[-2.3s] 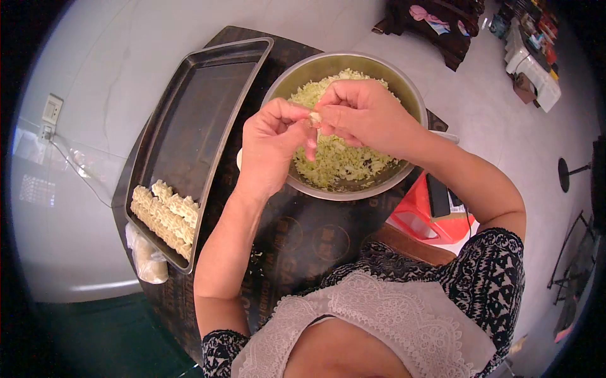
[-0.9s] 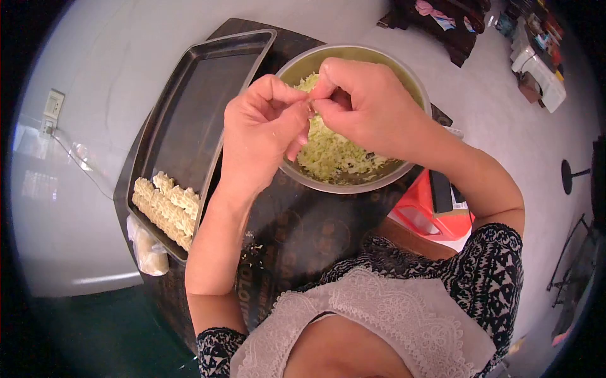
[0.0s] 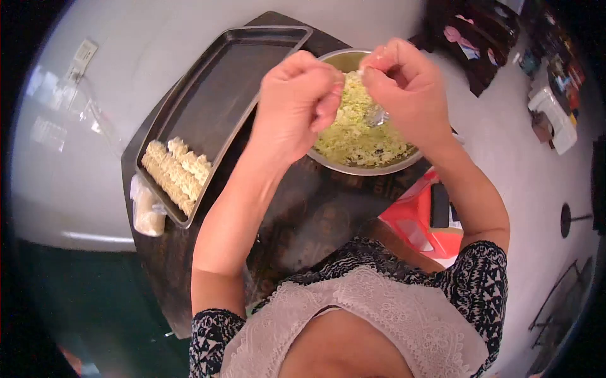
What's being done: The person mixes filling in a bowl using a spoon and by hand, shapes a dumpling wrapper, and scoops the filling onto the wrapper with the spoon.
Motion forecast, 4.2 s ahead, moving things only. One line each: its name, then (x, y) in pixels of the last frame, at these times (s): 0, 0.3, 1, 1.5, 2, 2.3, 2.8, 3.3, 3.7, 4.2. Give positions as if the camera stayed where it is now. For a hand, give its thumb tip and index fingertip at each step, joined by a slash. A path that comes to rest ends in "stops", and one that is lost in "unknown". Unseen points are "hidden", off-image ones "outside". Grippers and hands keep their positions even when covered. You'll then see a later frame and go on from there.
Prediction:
left hand: (332, 69)/(328, 78) (333, 123)/(330, 119) (323, 152)/(321, 141) (217, 213)/(217, 207) (211, 219)/(213, 217) (216, 224)/(220, 222) (214, 222)/(216, 220) (214, 221)/(220, 220) (218, 221)/(221, 224) (220, 221)/(222, 223)
right hand: (369, 76)/(375, 72) (369, 114)/(375, 112) (364, 119)/(364, 103) (255, 169)/(250, 165) (267, 146)/(263, 142) (273, 139)/(270, 135) (270, 200)/(253, 194) (265, 219)/(248, 214) (259, 227)/(245, 220) (256, 243)/(236, 218)

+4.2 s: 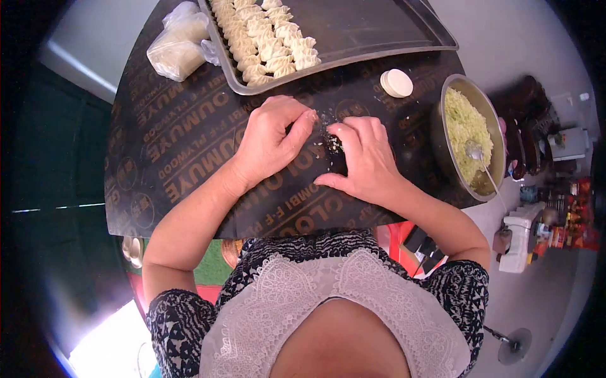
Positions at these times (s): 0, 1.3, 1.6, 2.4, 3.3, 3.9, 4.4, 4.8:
round white dumpling wrapper: (399, 82) (399, 82) (399, 82) (399, 82) (399, 82) (396, 81) (399, 80) (330, 113)
left hand: (310, 117)/(306, 121) (309, 116)/(308, 120) (313, 114)/(313, 120) (310, 114)/(310, 120) (314, 126)/(319, 117) (313, 125)/(316, 121) (313, 124)/(316, 120) (308, 99)/(330, 116)
right hand: (325, 171)/(334, 129) (336, 153)/(348, 134) (338, 148)/(346, 145) (470, 137)/(474, 145) (395, 92)/(403, 88) (401, 91)/(404, 87) (411, 81)/(413, 80) (347, 118)/(351, 114)

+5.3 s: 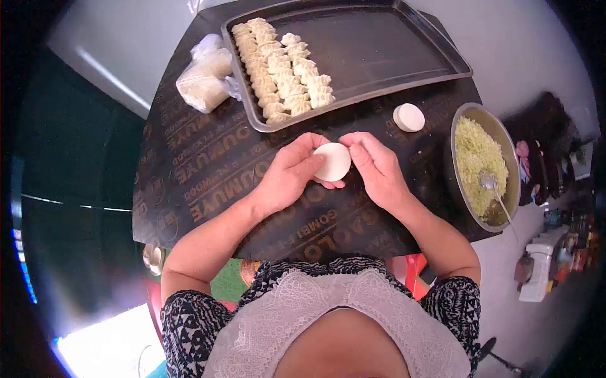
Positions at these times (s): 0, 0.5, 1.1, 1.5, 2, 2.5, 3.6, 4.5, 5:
round white dumpling wrapper: (331, 162) (334, 173) (334, 183) (335, 182) (337, 175) (336, 181) (339, 176) (333, 177) (333, 180)
left hand: (322, 154)/(332, 150) (328, 163)/(332, 155) (330, 169)/(332, 171) (329, 167)/(330, 170) (327, 165)/(330, 160) (326, 167)/(330, 169) (328, 162)/(332, 160) stops
right hand: (351, 147)/(346, 143) (340, 165)/(343, 161) (339, 167)/(345, 167) (339, 164)/(344, 166) (340, 161)/(342, 159) (338, 165)/(344, 168) (341, 160)/(345, 160) (344, 155)/(350, 150) (338, 166)/(344, 163)

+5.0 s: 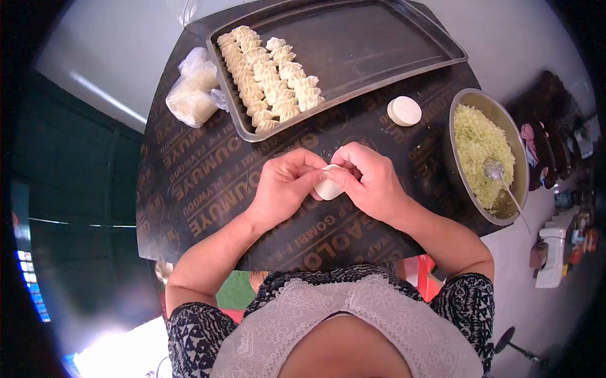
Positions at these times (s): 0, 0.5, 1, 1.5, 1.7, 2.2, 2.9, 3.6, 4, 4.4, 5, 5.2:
left hand: (322, 171)/(325, 169) (322, 174)/(325, 173) (324, 174)/(324, 170) (320, 174)/(324, 173) (324, 170)/(323, 165) (322, 175)/(325, 178) (324, 176)/(325, 169) (324, 176)/(326, 168) (321, 174)/(320, 172) (319, 175)/(322, 183) (321, 174)/(321, 161) (323, 171)/(321, 161)

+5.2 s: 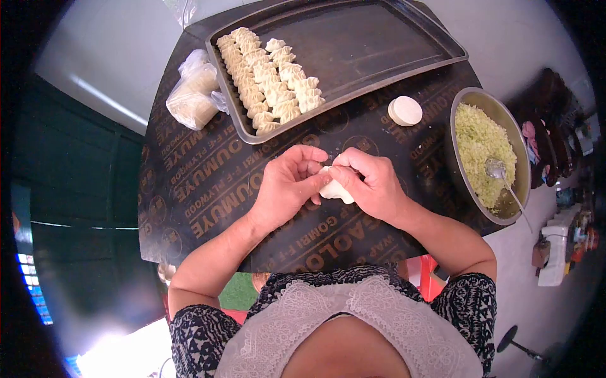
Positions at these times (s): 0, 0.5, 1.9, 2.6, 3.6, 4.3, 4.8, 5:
round white dumpling wrapper: (335, 187) (331, 190) (336, 186) (328, 178) (324, 175) (327, 178) (332, 191) (335, 189)
left hand: (327, 173)/(325, 162) (325, 174)/(329, 178) (331, 183)/(330, 181) (327, 181)/(328, 171) (324, 177)/(326, 175) (326, 177)/(331, 167) (331, 182)/(337, 180) (333, 176)/(338, 174)
right hand: (334, 173)/(338, 173) (332, 172)/(337, 171) (335, 168)/(338, 170) (336, 167)/(341, 165) (336, 162)/(343, 149) (339, 163)/(340, 161) (341, 169)/(339, 160) (347, 166)/(353, 126)

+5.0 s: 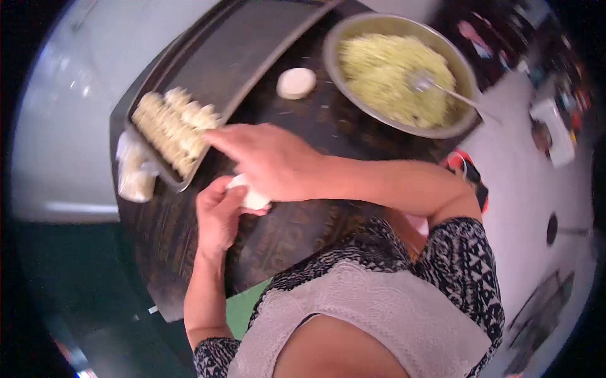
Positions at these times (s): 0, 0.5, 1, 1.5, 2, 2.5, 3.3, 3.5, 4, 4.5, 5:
round white dumpling wrapper: (251, 194) (251, 184) (250, 179) (244, 177) (247, 177) (246, 179) (229, 190) (209, 201) (223, 195) (239, 201) (240, 199)
left hand: (240, 184)/(249, 179) (243, 180)/(249, 174) (242, 174)/(245, 168) (237, 174)/(238, 166) (238, 173)/(241, 166) (238, 174)/(241, 168) (216, 191)/(225, 181) (192, 203)/(205, 190) (212, 196)/(221, 186) (227, 193)/(236, 190) (229, 194)/(233, 189)
right hand: (237, 172)/(213, 139) (414, 201)/(418, 196) (478, 193)/(485, 191) (469, 189)/(485, 188) (469, 191)/(485, 188) (485, 174)/(496, 173) (207, 172)/(218, 162) (196, 171)/(205, 168) (221, 186)/(225, 178) (239, 193)/(244, 186) (241, 191)/(247, 185)

